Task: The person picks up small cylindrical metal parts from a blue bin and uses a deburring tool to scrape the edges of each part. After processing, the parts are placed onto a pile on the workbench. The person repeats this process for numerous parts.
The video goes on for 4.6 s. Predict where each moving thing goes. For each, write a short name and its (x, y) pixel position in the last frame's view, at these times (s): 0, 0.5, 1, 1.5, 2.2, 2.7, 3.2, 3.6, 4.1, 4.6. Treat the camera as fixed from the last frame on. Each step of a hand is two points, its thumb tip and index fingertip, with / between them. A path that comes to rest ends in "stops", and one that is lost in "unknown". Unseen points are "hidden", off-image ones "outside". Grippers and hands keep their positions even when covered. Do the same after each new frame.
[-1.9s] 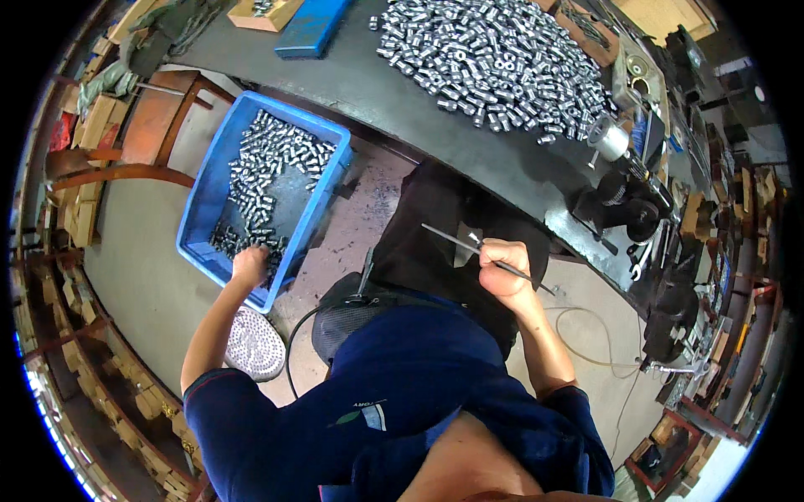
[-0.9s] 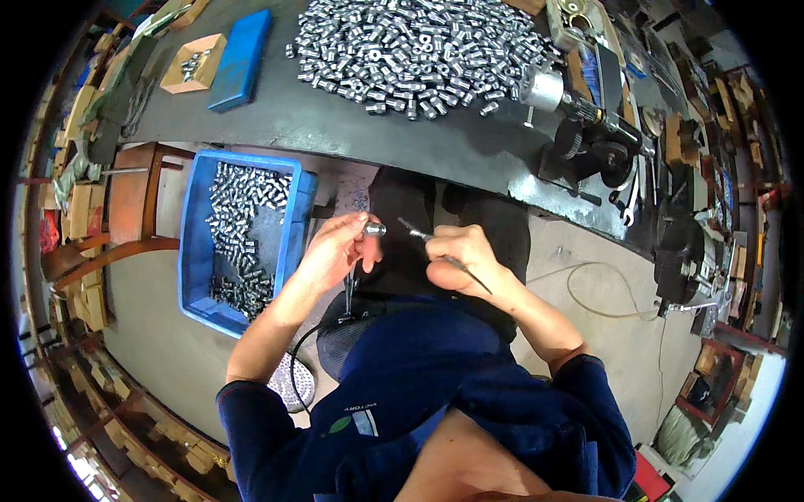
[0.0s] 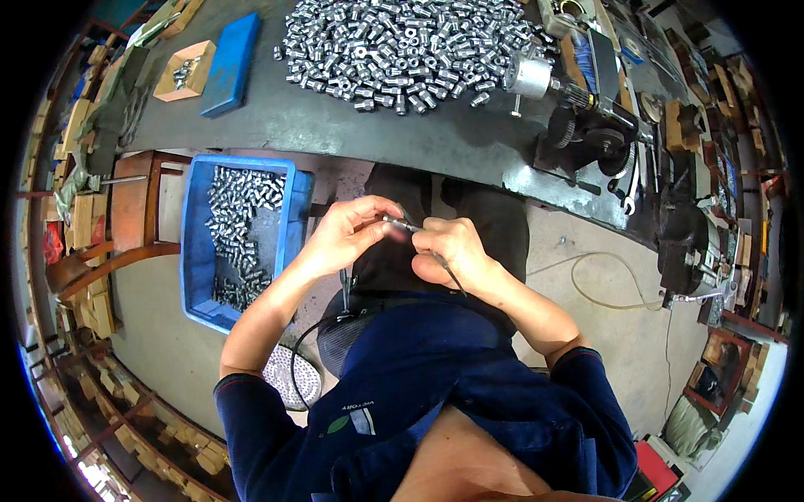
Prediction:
long thin metal deburring tool: (433, 252) (440, 241) (448, 244) (464, 256) (430, 248) (389, 253) (412, 259) (415, 250) (399, 250) (373, 250)
small cylindrical metal part: (388, 220) (392, 218) (395, 218) (371, 206) (348, 211) (331, 209) (313, 198) (327, 192) (332, 193) (321, 189)
left hand: (389, 228)/(400, 215) (400, 228)/(403, 217) (403, 223)/(405, 215) (372, 215)/(372, 198) (352, 218)/(349, 201) (335, 215)/(333, 203) (322, 199)/(319, 196) (309, 178)/(334, 188) (315, 185)/(335, 192) (309, 185)/(325, 189)
right hand: (423, 263)/(428, 253) (428, 256)/(443, 256) (431, 259)/(441, 256) (452, 286)/(478, 273) (401, 273)/(429, 256) (373, 274)/(387, 259) (391, 280)/(417, 266) (406, 281)/(432, 267) (387, 276)/(413, 268) (358, 265)/(380, 256)

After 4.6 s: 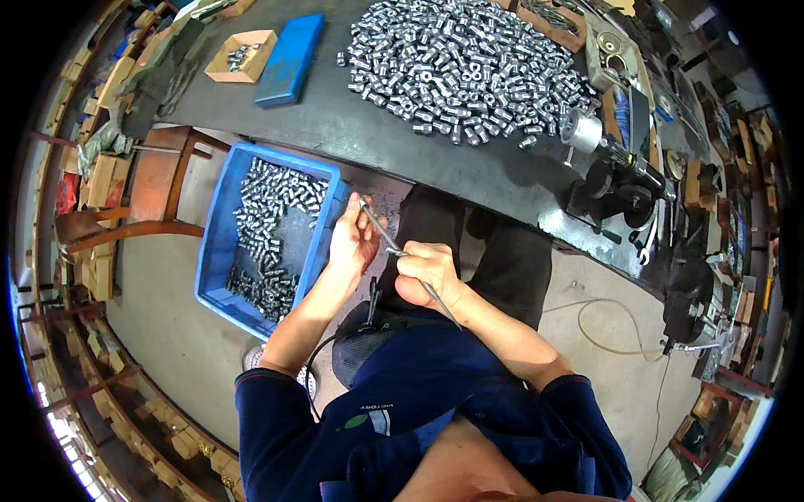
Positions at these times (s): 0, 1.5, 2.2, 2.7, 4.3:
long thin metal deburring tool: (412, 267) (467, 275) (451, 249) (496, 257) (470, 266)
small cylindrical metal part: (364, 201) (384, 207) (429, 222) hidden hidden
left hand: (353, 194)/(368, 202) (387, 212)/(384, 201) (421, 241)/(424, 229) (454, 76)/(446, 59) (281, 299)/(271, 295)
right hand: (395, 279)/(417, 274) (461, 300)/(478, 297) (435, 263)/(453, 261) (490, 272)/(503, 274) (472, 278)/(479, 281)

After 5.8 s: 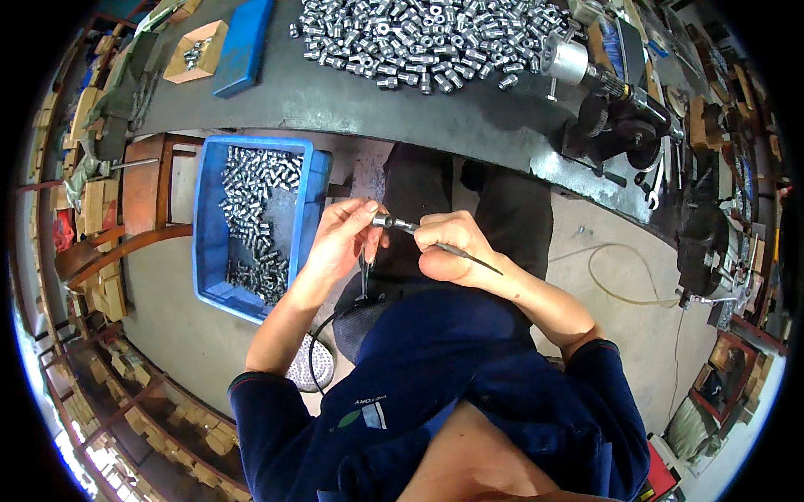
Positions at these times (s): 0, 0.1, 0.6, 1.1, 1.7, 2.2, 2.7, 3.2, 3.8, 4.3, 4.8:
long thin metal deburring tool: (440, 245) (433, 247) (437, 246) (470, 247) (450, 240) (449, 227) (486, 231) (484, 234) (473, 233) stops
small cylindrical metal part: (382, 221) (387, 223) (393, 218) (369, 210) (399, 209) (418, 198) (432, 63) hidden hidden hidden hidden
left hand: (371, 204)/(385, 219) (381, 208)/(389, 218) (404, 228)/(406, 215) (372, 215)/(372, 200) (399, 219)/(400, 202) (413, 218)/(415, 200) (426, 70)/(427, 60) (247, 173)/(249, 158) (282, 263)/(275, 265) (278, 268)/(276, 263) (279, 276)/(280, 270)
right hand: (422, 263)/(437, 254) (420, 266)/(434, 256) (425, 262)/(436, 254) (457, 267)/(482, 258) (427, 259)/(456, 246) (425, 243)/(449, 233) (476, 249)/(499, 247) (476, 251)/(496, 252) (470, 248)/(486, 249) (472, 250)/(487, 247) (467, 254)/(485, 250)

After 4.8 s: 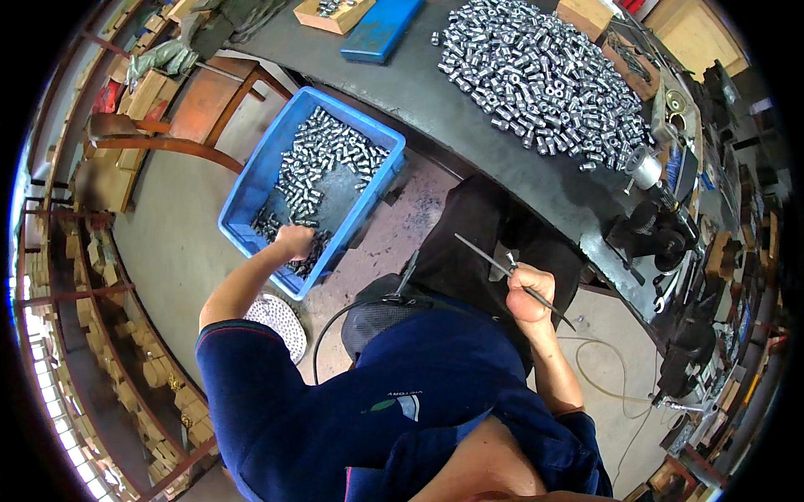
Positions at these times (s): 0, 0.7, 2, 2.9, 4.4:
long thin metal deburring tool: (518, 280) (515, 280) (491, 275) (528, 283) (529, 280)
small cylindrical metal part: hidden hidden (456, 240) (437, 211) (459, 158)
left hand: (303, 246)/(306, 241) (303, 256)/(302, 247) (454, 227)/(454, 233) (435, 217)/(443, 206) (463, 172)/(466, 158)
right hand: (507, 291)/(522, 294) (506, 292)/(519, 293) (468, 288)/(486, 281) (515, 300)/(533, 300) (515, 293)/(532, 295)

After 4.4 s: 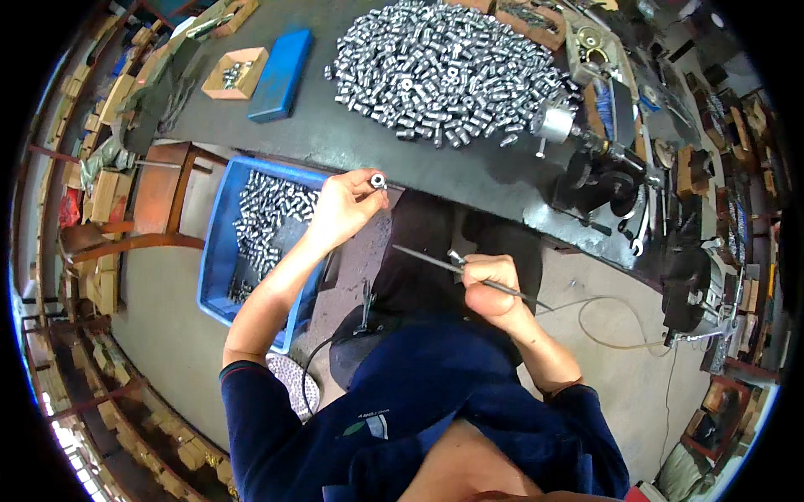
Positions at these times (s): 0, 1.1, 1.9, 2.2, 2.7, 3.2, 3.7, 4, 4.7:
long thin metal deburring tool: (474, 276) (464, 278) (472, 278) (468, 276) (460, 274) (441, 282) (447, 281) (454, 274) (452, 285)
small cylindrical metal part: hidden hidden hidden hidden (360, 230) (405, 263) (414, 253) (404, 245) (379, 235)
left hand: (383, 193)/(384, 178) (258, 289)/(258, 274) (279, 304)/(274, 302) (258, 264)/(262, 262) (365, 243)/(364, 228) (400, 270)/(407, 254) (411, 252)/(412, 239) (407, 251)/(411, 244) (377, 242)/(384, 228)
right hand: (463, 293)/(483, 289) (463, 295)/(476, 292) (474, 288)/(483, 292) (467, 294)/(481, 289) (446, 293)/(471, 285) (425, 301)/(441, 290) (429, 296)/(444, 285) (438, 289)/(452, 282) (433, 303)/(461, 292)

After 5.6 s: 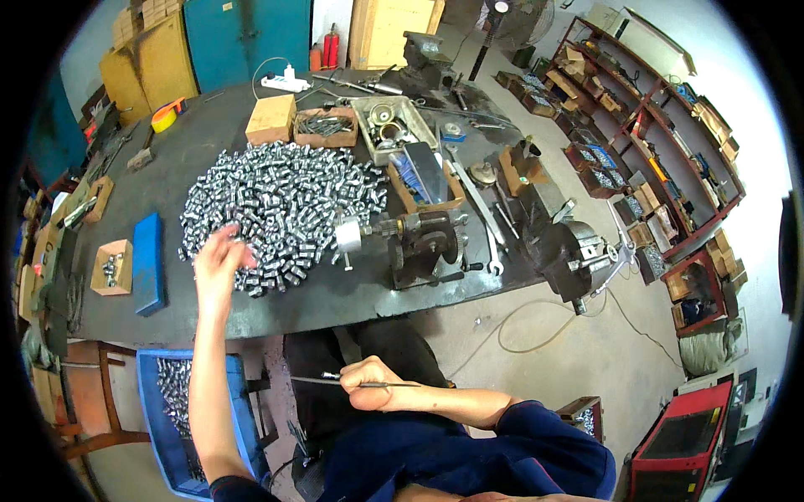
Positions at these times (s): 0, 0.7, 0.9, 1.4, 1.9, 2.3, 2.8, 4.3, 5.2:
long thin metal deburring tool: (356, 383) (345, 380) (362, 365) (346, 372) (354, 370) (360, 381) (338, 398) (336, 391) (347, 399)
left hand: (240, 246)/(237, 228) (215, 457)/(210, 450) (225, 470)/(218, 463) (230, 466)/(224, 463) (224, 467)/(219, 458) (210, 413)/(213, 408) (276, 381)/(292, 386) (306, 385)/(305, 377) (291, 389)/(285, 378)
right hand: (348, 400)/(368, 390) (343, 404)/(366, 385) (366, 377)/(373, 372) (343, 385)/(351, 379) (352, 382)/(362, 376) (362, 394)/(368, 388) (334, 416)/(339, 402) (331, 405)/(339, 396) (337, 417)/(356, 400)

